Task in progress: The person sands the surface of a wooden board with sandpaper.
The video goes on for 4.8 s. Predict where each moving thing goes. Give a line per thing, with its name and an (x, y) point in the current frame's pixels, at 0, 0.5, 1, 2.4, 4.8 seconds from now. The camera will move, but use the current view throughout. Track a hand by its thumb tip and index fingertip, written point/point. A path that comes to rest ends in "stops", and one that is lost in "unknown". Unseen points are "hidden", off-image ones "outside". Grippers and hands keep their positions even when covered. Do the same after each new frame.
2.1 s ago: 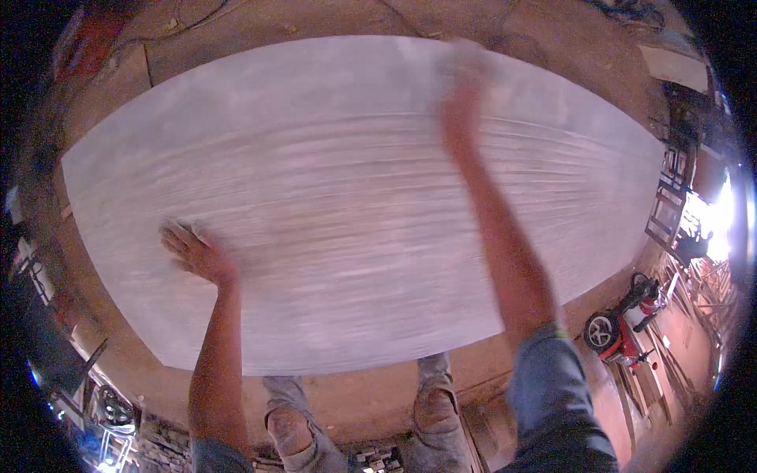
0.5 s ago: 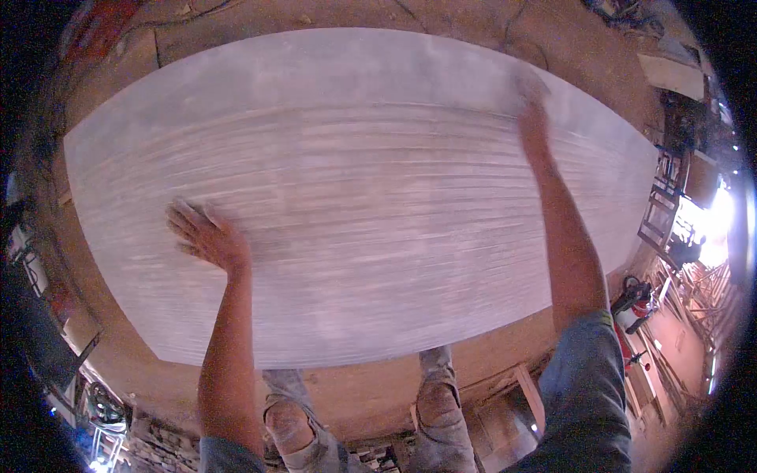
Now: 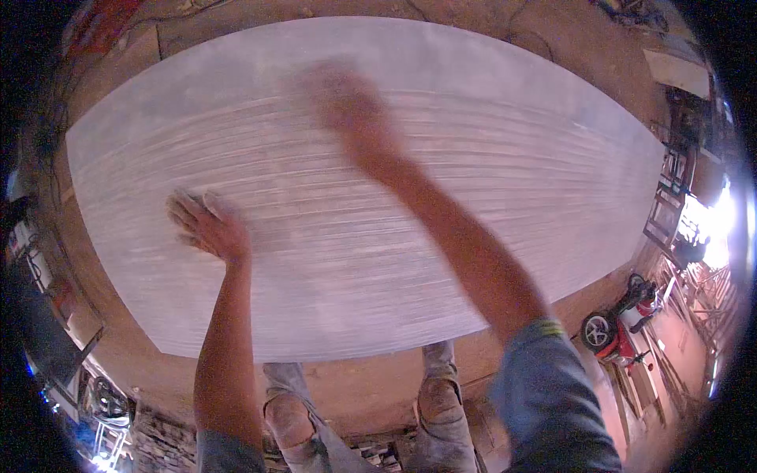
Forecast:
piece of sandpaper: (331, 85) (150, 136) (217, 57) (218, 136) (570, 166)
left hand: (212, 196)/(182, 192) (205, 195)/(174, 192) (192, 192)/(165, 191) (202, 194)/(171, 193) unknown
right hand: (345, 120)/(325, 93) (159, 155)/(143, 135) (224, 87)/(212, 70) (225, 161)/(213, 131) (548, 171)/(545, 148)

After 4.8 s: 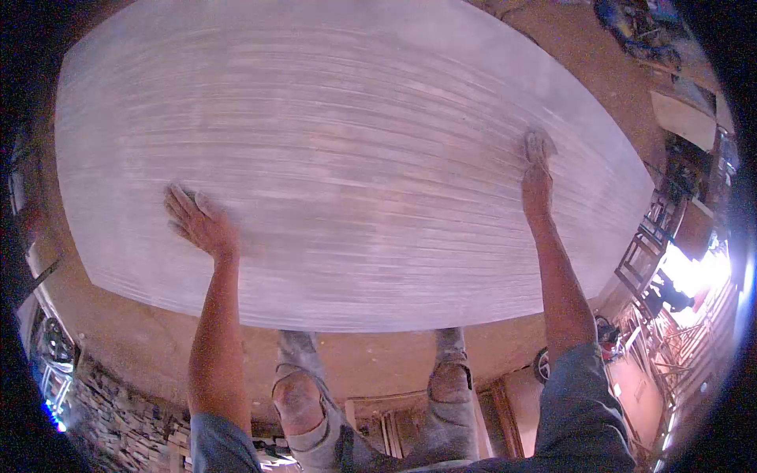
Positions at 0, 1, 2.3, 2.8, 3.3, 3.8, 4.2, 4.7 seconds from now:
piece of sandpaper: (539, 145) (265, 159) (286, 217) (453, 232) (537, 259) (397, 290) (383, 302) (465, 321)
right hand: (512, 147)/(512, 123) (278, 184)/(264, 155) (290, 249)/(281, 219) (442, 249)/(448, 229) (511, 261)/(516, 244) (394, 311)/(386, 292) (382, 323)/(375, 303) (454, 338)/(443, 325)

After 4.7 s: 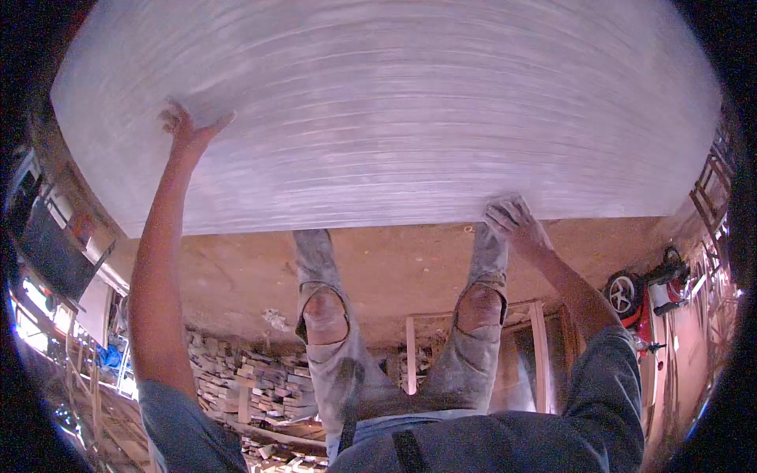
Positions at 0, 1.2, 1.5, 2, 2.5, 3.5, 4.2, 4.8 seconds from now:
piece of sandpaper: (506, 213) (501, 176) (615, 168) (627, 192) (598, 192) (651, 126) (631, 27) outside
left hand: (230, 116)/(171, 97) (281, 25)/(230, 9) outside unknown
right hand: (493, 237)/(476, 217) (494, 199)/(500, 168) (567, 165)/(582, 151) (596, 189)/(605, 173) (578, 204)/(587, 179) (623, 117)/(633, 103) (614, 15)/(626, 15) outside

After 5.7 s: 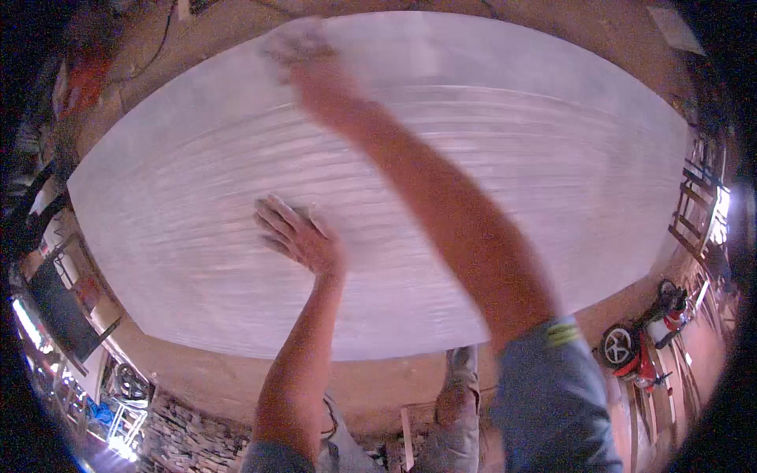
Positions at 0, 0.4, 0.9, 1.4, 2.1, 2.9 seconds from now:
piece of sandpaper: (299, 50) (383, 33) (588, 64) (555, 76) (608, 111) (594, 96)
right hand: (318, 62)/(306, 39) (383, 57)/(369, 29) (569, 76)/(561, 53) (539, 89)/(526, 61) (584, 107)/(582, 92) (581, 106)/(583, 85)

